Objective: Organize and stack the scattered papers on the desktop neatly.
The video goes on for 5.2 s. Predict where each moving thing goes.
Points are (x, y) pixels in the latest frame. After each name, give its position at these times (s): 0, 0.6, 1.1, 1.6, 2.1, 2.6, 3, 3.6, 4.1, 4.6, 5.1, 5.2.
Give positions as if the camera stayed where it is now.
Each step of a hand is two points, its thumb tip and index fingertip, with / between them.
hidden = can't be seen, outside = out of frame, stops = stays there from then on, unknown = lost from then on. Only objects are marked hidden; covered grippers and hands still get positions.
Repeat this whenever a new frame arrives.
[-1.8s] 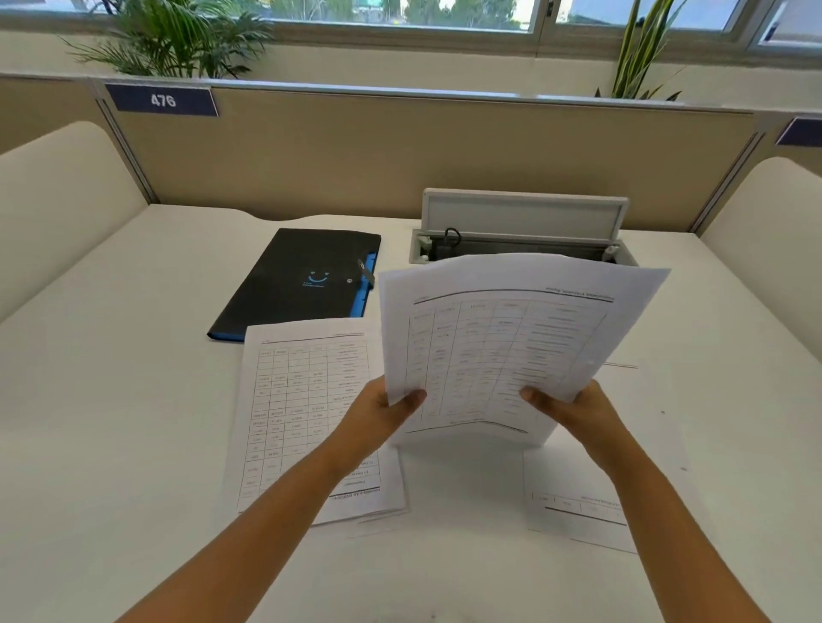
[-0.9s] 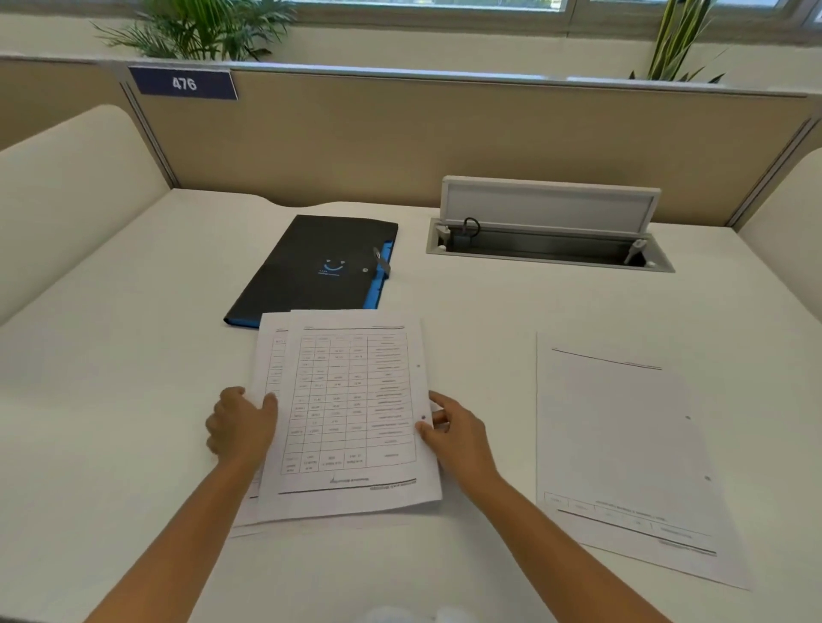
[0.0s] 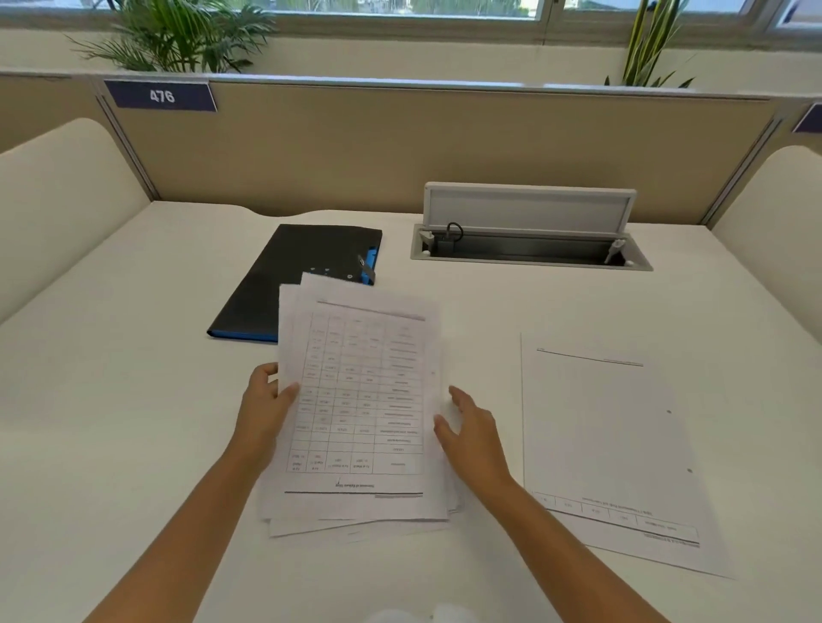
papers with printed tables: (362, 401) (416, 324) (433, 335) (437, 334) (460, 325) (441, 343) (439, 358) (442, 363) (450, 369) (397, 373) hidden hidden
mostly blank white paper: (608, 437) (608, 437) (608, 437) (608, 437) (608, 437) (608, 437) (608, 437) (597, 414) (578, 394) (476, 388) (464, 382) (468, 371)
left hand: (302, 378)/(290, 365) (352, 319)/(332, 286) (380, 320)/(365, 291) (386, 371)/(386, 350) (400, 400)/(393, 378) (397, 402)/(391, 385) (395, 405)/(387, 389) (396, 404)/(386, 389) (402, 406)/(394, 392) (409, 412)/(413, 418) (397, 420)/(399, 406) (394, 417)/(396, 401)
right hand: (437, 415)/(451, 384) (477, 336)/(488, 310) (486, 335)/(498, 302) (461, 392)/(470, 369) (469, 412)/(479, 401) (479, 410)/(495, 390) (485, 419)/(511, 385) (523, 439)/(545, 410) (543, 394)/(543, 363) (414, 395)/(426, 365) (510, 407)/(522, 379) (535, 406)/(555, 381)

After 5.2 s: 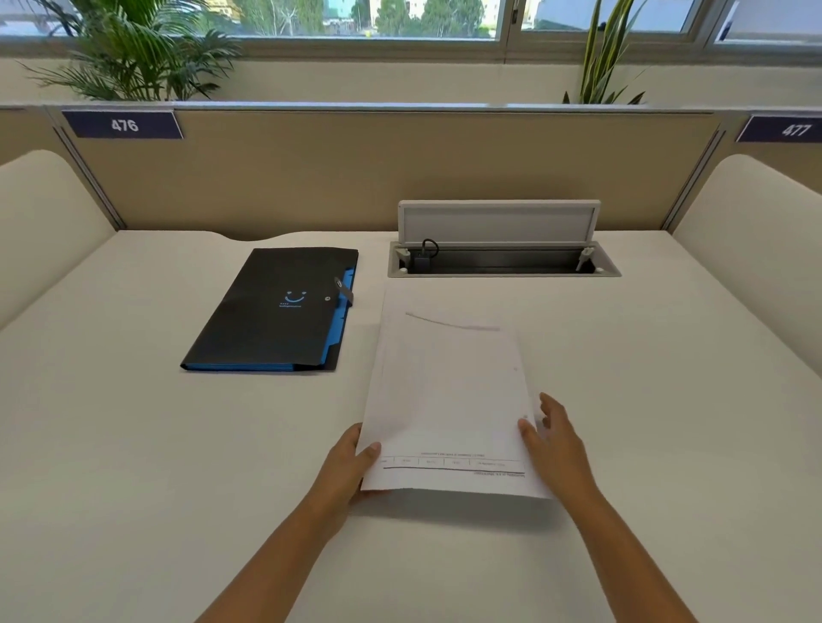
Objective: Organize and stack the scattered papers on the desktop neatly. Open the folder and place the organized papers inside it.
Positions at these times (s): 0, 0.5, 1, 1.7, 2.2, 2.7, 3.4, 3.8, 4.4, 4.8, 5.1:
black and blue folder: (281, 308) (281, 308) (281, 308) (281, 308) (281, 308) (281, 308) (281, 308) (281, 308) (281, 308) (281, 308) (293, 293)
mostly blank white paper: (450, 392) (436, 326) (458, 362) (466, 380) (452, 371) (456, 397) (529, 394) stops
left hand: (379, 442)/(381, 423) (384, 392)/(379, 363) (398, 395)/(398, 374) (392, 436)/(391, 413) (339, 387)/(351, 371) (354, 411)/(357, 390) (337, 422)/(344, 394) (339, 424)/(344, 394) (333, 424)/(343, 395) (330, 396)/(329, 377) (313, 383)/(305, 356)
right hand: (519, 419)/(537, 392) (504, 367)/(509, 348) (491, 394)/(490, 381) (489, 410)/(501, 390) (543, 384)/(538, 355) (528, 413)/(524, 389) (561, 431)/(583, 416) (586, 433)/(608, 426) (540, 418)/(557, 390) stops

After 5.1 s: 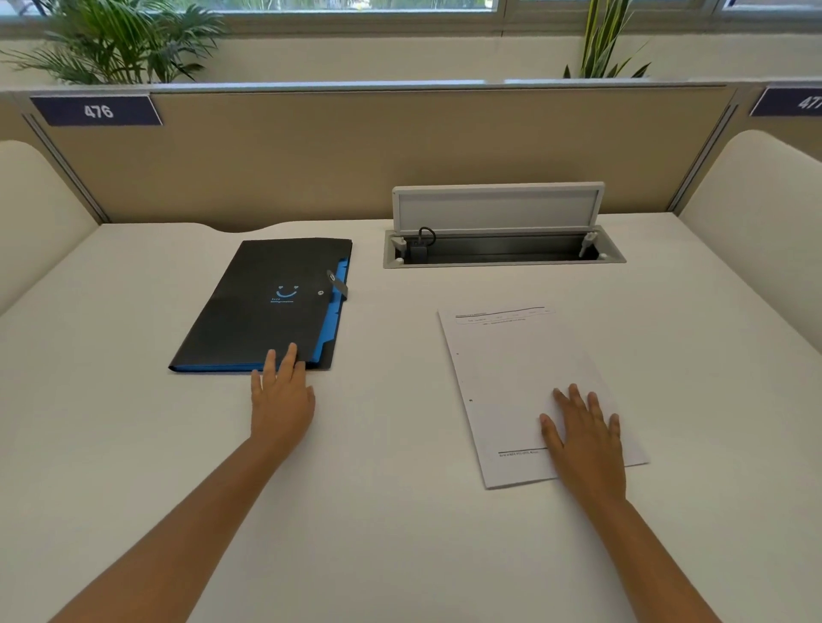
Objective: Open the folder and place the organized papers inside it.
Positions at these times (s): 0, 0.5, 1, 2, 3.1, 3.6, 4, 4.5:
black and blue folder: (272, 302) (324, 379) (334, 395) (324, 392) (324, 397) (322, 401) (325, 400) (333, 401)
mostly blank white paper: (528, 388) (528, 388) (528, 388) (528, 388) (527, 389) (525, 389) (524, 399) (498, 385)
left hand: (307, 383)/(298, 355) (394, 456)/(382, 476) (425, 430)/(417, 400) (344, 390)/(357, 343) (352, 391)/(352, 340) (345, 391)/(345, 346) (343, 385)/(347, 347) (356, 387)/(363, 349)
right hand: (547, 417)/(560, 388) (546, 417)/(559, 389) (546, 417)/(560, 388) (546, 417)/(557, 389) (551, 417)/(631, 374) (556, 414)/(595, 395) (567, 429)/(570, 409) (543, 413)/(544, 385)

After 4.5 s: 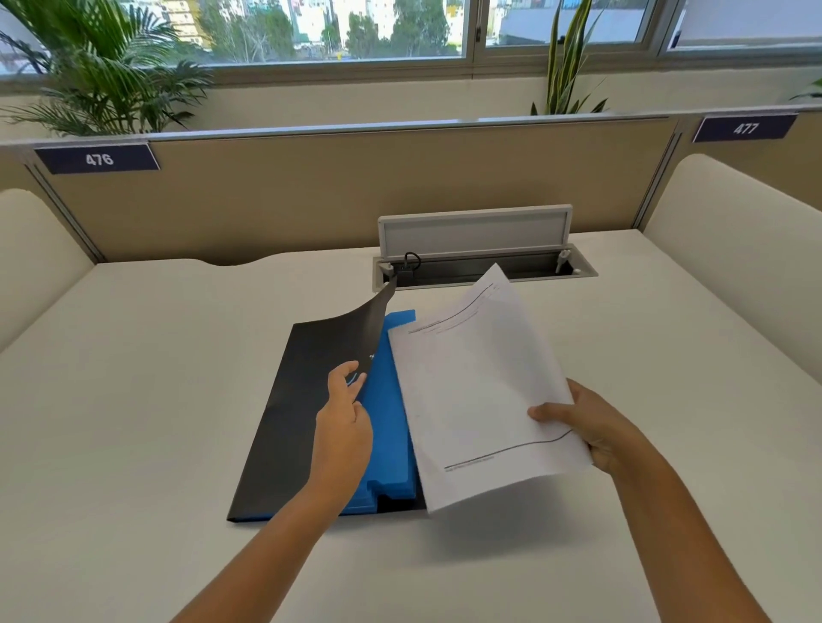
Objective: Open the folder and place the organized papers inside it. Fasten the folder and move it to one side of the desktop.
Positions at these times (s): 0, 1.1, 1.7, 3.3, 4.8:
black and blue folder: (331, 411) (352, 429) (382, 430) (412, 440) (414, 441)
mostly blank white paper: (485, 392) (454, 393) (461, 413) hidden hidden
left hand: (352, 399)/(357, 363) (392, 407)/(402, 379) (423, 425)/(436, 389) (373, 454)/(364, 412) (374, 460)/(374, 426)
right hand: (528, 414)/(527, 389) (484, 426)/(491, 394) (448, 454)/(460, 423) (489, 434)/(483, 418) (497, 448)/(470, 407)

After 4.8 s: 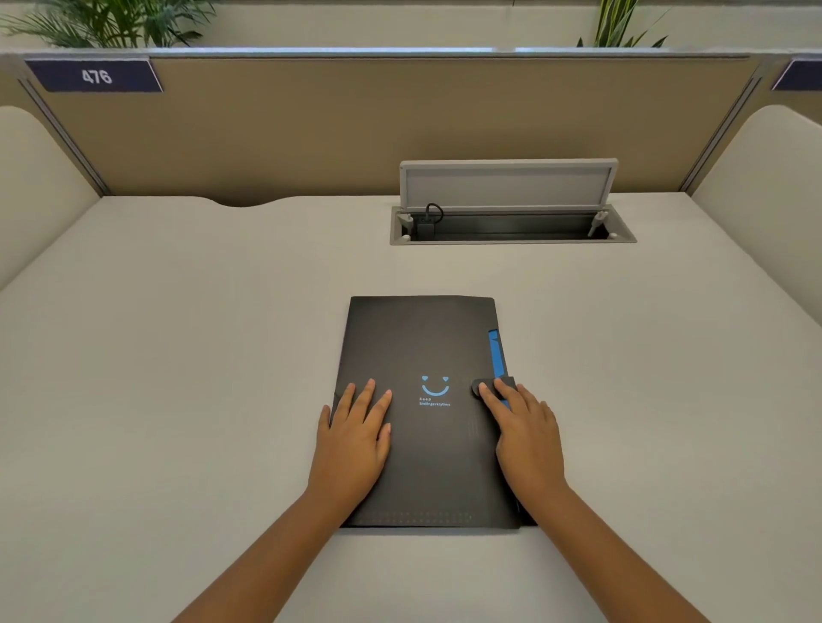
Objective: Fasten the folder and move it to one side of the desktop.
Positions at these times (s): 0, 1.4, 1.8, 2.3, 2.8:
black and blue folder: (426, 405) (415, 389) (388, 358) (337, 304) (303, 294)
left hand: (385, 420)/(386, 387) (330, 393)/(336, 394) (288, 372)/(314, 375) (330, 398)/(336, 379) (285, 349)/(291, 346)
right hand: (512, 418)/(487, 375) (497, 423)/(506, 408) (460, 430)/(455, 394) (407, 366)/(407, 337) (433, 396)/(425, 385)

